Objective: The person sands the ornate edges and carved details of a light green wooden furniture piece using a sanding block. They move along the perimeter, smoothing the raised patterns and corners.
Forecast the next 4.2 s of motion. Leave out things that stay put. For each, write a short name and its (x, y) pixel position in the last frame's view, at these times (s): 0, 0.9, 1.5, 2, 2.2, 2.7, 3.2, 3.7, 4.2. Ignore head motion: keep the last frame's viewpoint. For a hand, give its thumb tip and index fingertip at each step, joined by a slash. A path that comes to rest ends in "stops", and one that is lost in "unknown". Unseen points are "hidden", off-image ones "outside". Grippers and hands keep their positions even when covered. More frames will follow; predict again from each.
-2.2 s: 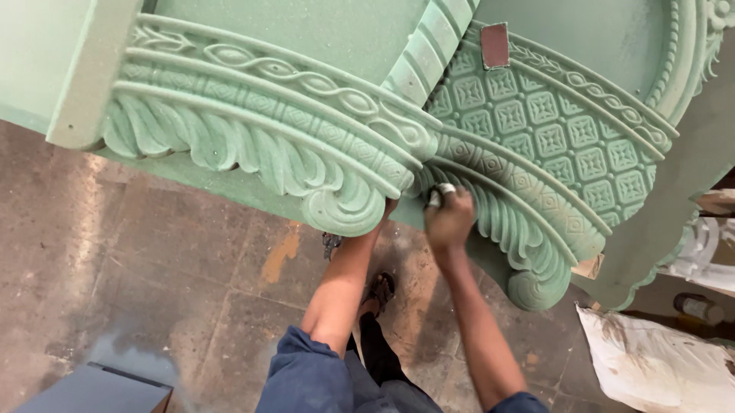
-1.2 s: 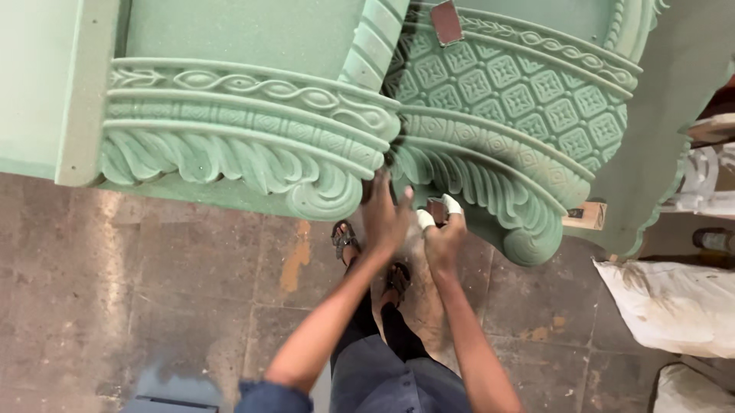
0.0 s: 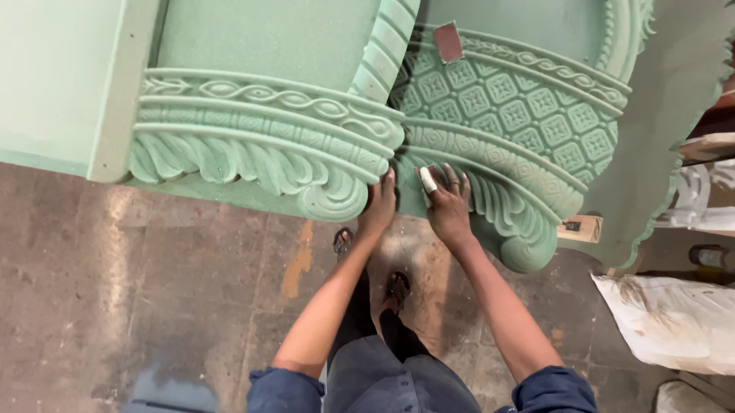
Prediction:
right hand: (435, 200)/(419, 171) (412, 184)/(407, 148) (391, 174)/(382, 150) (415, 156)/(406, 143) (417, 170)/(399, 154) (402, 178)/(395, 161) (404, 175)/(391, 158) (386, 187)/(381, 169) (399, 183)/(388, 160)

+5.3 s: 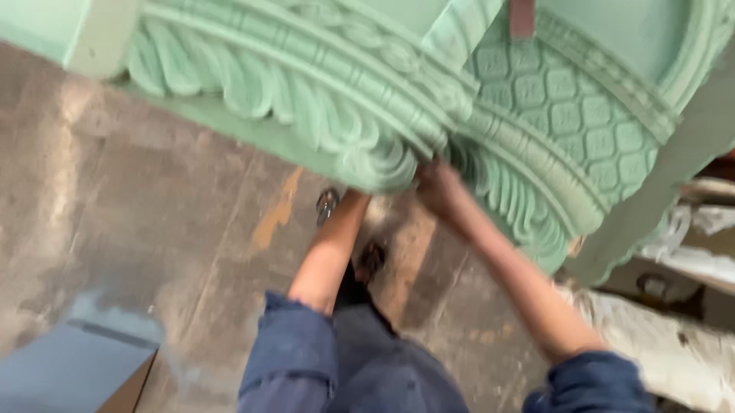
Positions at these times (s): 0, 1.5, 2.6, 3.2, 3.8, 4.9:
small folded reddish-brown sandpaper piece: hidden (432, 193) (456, 189) (452, 194) hidden hidden
right hand: (416, 174)/(409, 169) (443, 210)/(450, 177) (475, 213)/(463, 185) (474, 206)/(460, 189) (465, 159)/(447, 142) (460, 140)/(450, 136)

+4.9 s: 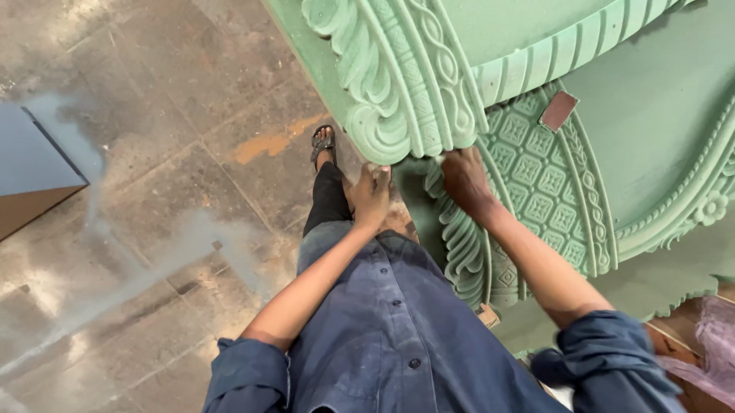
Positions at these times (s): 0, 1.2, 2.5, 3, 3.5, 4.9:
left hand: (389, 166)/(384, 165) (394, 176)/(390, 171) (388, 177)/(371, 168) (392, 175)/(398, 181) (403, 148)/(393, 132) (409, 133)/(407, 118)
right hand: (446, 178)/(440, 171) (415, 193)/(418, 185) (424, 162)/(420, 145) (398, 203)/(401, 179) (441, 184)/(453, 169) (483, 179)/(491, 173)

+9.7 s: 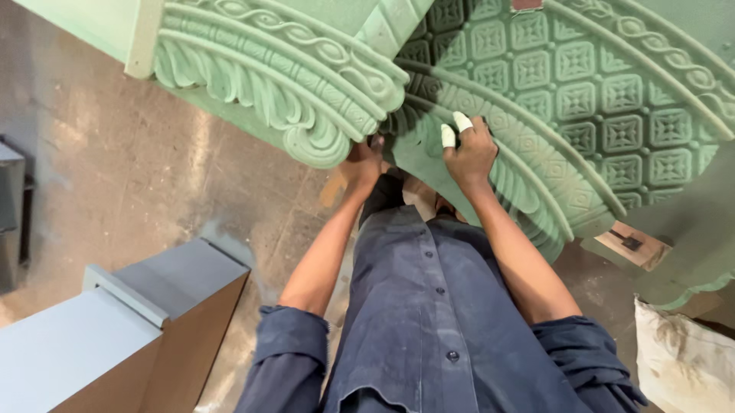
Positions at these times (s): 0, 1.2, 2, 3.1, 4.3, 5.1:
small folded reddish-brown sandpaper piece: hidden (382, 148) hidden hidden hidden (386, 108)
left hand: (390, 136)/(378, 129) (378, 157)/(384, 159) (363, 162)/(352, 148) (355, 170)/(356, 165) (336, 180)/(341, 188) (333, 179)/(337, 182)
right hand: (444, 127)/(454, 116) (406, 141)/(409, 131) (366, 134)/(366, 136) (366, 117)/(373, 100) (381, 105)/(371, 86) (383, 123)/(382, 112)

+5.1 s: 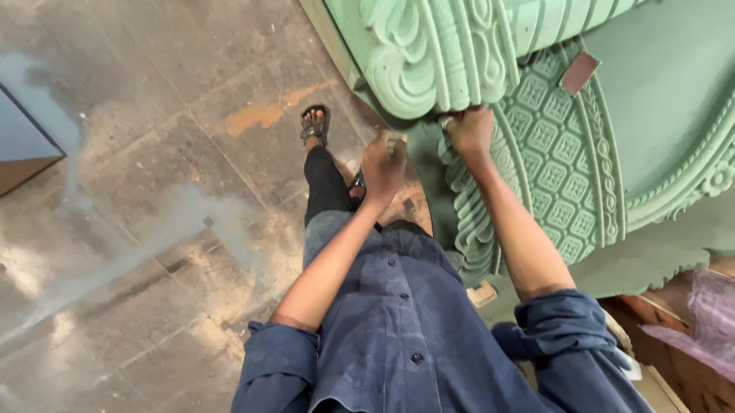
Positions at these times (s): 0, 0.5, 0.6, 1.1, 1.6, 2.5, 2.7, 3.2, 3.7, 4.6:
small folded reddish-brown sandpaper piece: (455, 116) (450, 114) (454, 116) hidden hidden (442, 143) hidden hidden hidden hidden
left hand: (400, 143)/(397, 148) (399, 146)/(400, 146) (399, 148)/(396, 149) (404, 151)/(398, 152) (397, 148)/(393, 149) (417, 131)/(418, 131) (414, 131)/(414, 133) (411, 131)/(411, 133) (416, 132)/(411, 134) (426, 124)/(419, 127)
right hand: (442, 125)/(447, 115) (439, 121)/(442, 111) (453, 117)/(448, 109) (441, 115)/(448, 96) (449, 104)/(450, 102) (447, 116)/(451, 115) (441, 113)/(450, 105) (438, 113)/(461, 93) (443, 103)/(446, 88) (465, 112)/(465, 118)

